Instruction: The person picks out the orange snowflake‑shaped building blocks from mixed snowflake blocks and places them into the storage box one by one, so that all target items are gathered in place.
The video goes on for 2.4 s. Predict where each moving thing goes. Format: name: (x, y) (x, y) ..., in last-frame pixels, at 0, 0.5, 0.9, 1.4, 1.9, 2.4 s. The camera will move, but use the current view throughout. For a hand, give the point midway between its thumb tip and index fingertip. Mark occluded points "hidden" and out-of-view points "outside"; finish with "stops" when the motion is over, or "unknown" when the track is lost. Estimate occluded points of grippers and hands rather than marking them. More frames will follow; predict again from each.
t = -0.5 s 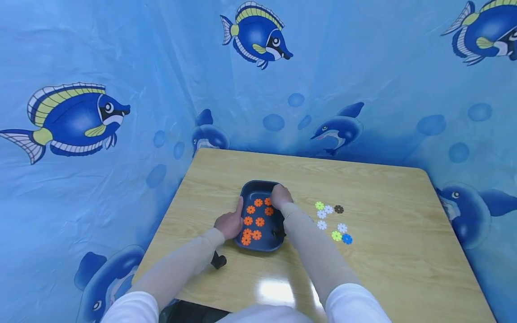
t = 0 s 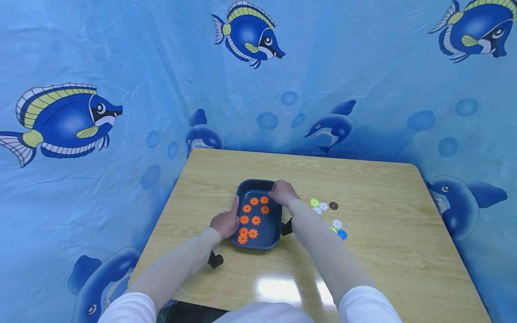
orange snowflake block: hidden (327, 248) (327, 248) (324, 244) (316, 237) (269, 227)
right hand: (276, 195) (326, 224) (331, 249) (332, 250) (322, 237) (275, 226)

